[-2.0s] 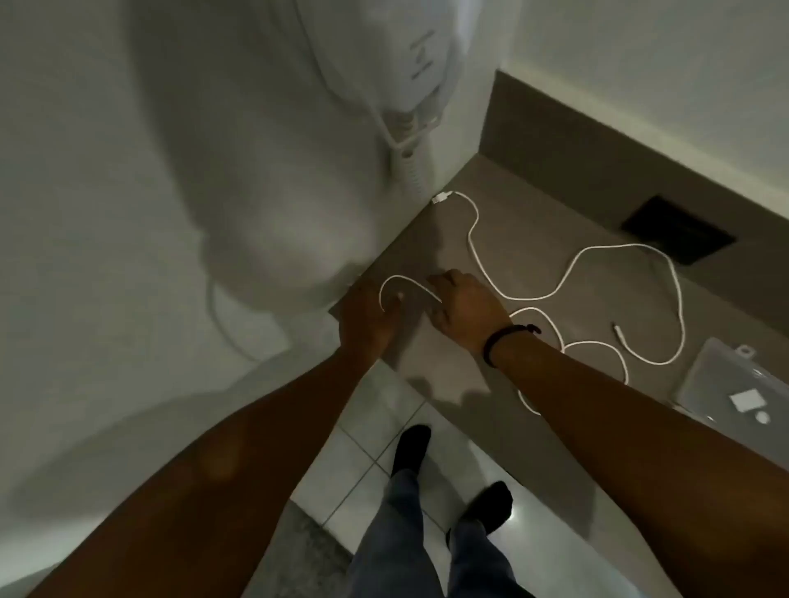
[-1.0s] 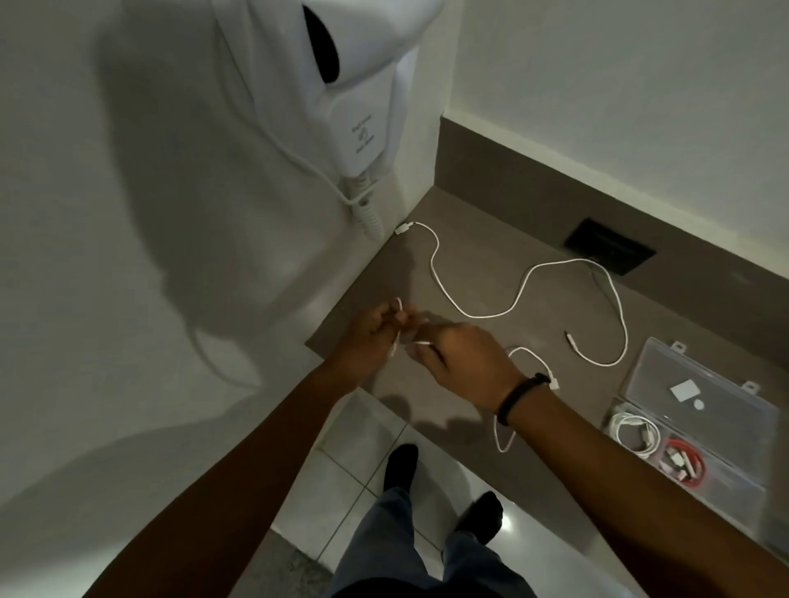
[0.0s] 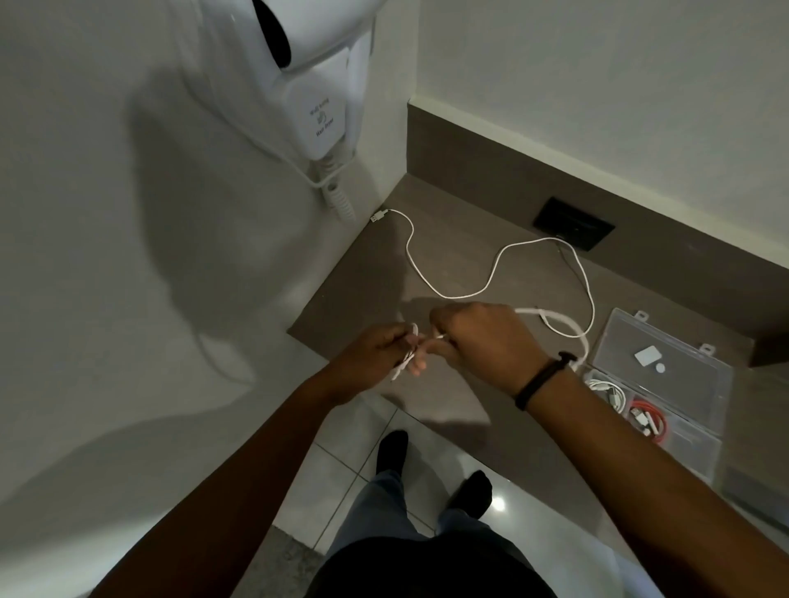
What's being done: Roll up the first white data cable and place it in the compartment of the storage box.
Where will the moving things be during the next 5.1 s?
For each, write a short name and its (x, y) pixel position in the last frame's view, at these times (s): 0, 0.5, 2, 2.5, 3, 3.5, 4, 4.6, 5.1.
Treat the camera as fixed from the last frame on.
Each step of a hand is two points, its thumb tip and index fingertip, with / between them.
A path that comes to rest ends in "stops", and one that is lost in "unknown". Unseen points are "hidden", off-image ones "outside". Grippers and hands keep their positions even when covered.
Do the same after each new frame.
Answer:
white data cable: (412, 349) (406, 333) (468, 361) (457, 326) (522, 386) (613, 447) (622, 433) (614, 447) (612, 447)
left hand: (415, 334)/(430, 350) (393, 302)/(411, 304) (448, 333)/(467, 358) (442, 318)/(459, 314) (484, 365)/(505, 376) (585, 426)/(592, 446) (586, 418)/(586, 409) (586, 436)/(600, 407) (578, 434)/(578, 417)
right hand: (415, 351)/(442, 334) (421, 372)/(411, 369) (475, 326)/(469, 325) (460, 360)/(440, 352) (495, 404)/(495, 397) (600, 458)/(589, 456) (617, 439)/(617, 447) (613, 440)/(617, 429) (615, 438)/(612, 444)

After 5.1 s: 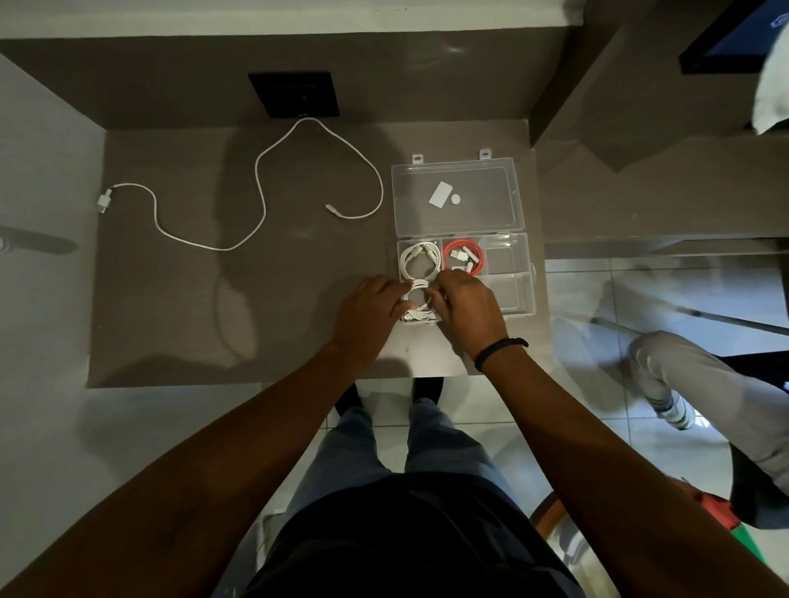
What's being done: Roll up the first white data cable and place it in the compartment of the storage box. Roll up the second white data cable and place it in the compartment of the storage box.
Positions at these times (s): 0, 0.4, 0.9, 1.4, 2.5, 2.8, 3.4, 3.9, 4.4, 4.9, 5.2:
white data cable: (259, 185) (259, 185) (259, 185) (259, 185) (233, 152) (237, 258) (237, 274) (230, 274) (209, 245) (249, 289) (223, 256)
left hand: (407, 304)/(402, 289) (414, 318)/(401, 295) (417, 319)/(401, 301) (212, 261)/(205, 238) (131, 259)/(151, 254) (74, 204)/(79, 198) (127, 236)/(140, 248) (168, 255)/(200, 272) (90, 223)/(100, 217) (186, 285)/(243, 325) (104, 247)/(146, 252)
right hand: (434, 289)/(436, 295) (434, 300)/(435, 293) (437, 307)/(433, 286) (255, 232)/(261, 229) (223, 133)/(234, 153) (223, 297)/(225, 301) (213, 233)/(210, 234) (161, 274)/(183, 274) (220, 301)/(224, 308) (198, 222)/(208, 219) (243, 310)/(238, 297)

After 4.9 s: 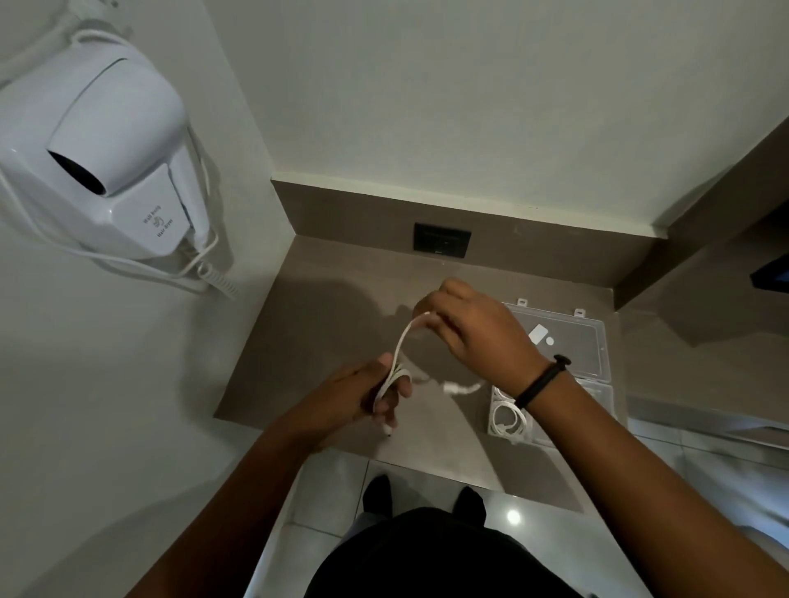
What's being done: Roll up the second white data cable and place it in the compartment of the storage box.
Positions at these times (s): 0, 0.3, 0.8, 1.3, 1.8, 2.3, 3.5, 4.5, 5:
white data cable: (397, 367) (386, 339) (412, 397) (454, 407) (530, 428) (550, 425) (555, 433) stops
left hand: (389, 352)/(409, 391) (372, 318)/(395, 327) (412, 365)/(437, 405) (448, 381)/(469, 395) (516, 414)/(524, 415) (537, 418)/(541, 414) (542, 430)/(539, 417) (543, 431)/(536, 417) (495, 366)/(498, 361)
right hand: (421, 315)/(416, 314) (400, 381)/(394, 371) (424, 361)/(426, 358) (475, 403)/(462, 396) (529, 449)/(541, 416) (570, 430)/(563, 408) (568, 433)/(566, 416) (565, 438)/(555, 429) (609, 387)/(601, 383)

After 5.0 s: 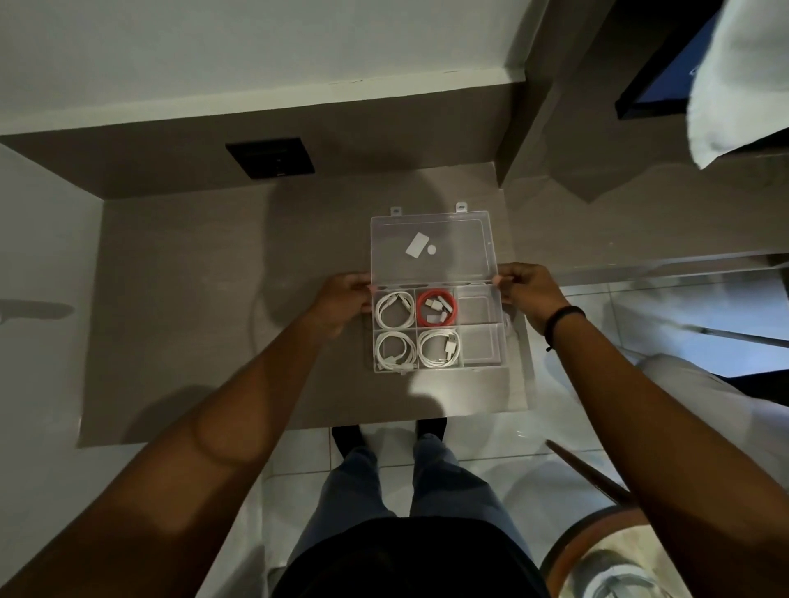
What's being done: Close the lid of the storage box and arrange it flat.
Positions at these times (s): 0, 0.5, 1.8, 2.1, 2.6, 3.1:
clear plastic storage box with lid: (435, 293) (433, 317) (433, 337) (432, 334) (424, 304) (431, 213)
left hand: (373, 293)/(378, 285) (357, 283)/(367, 285) (385, 386)/(386, 354) (384, 377)/(384, 351) (409, 376)/(384, 330) (422, 284)/(393, 239)
right hand: (496, 280)/(489, 276) (509, 287)/(496, 287) (476, 384)/(480, 353) (482, 382)/(479, 350) (433, 383)/(461, 324) (439, 278)/(468, 230)

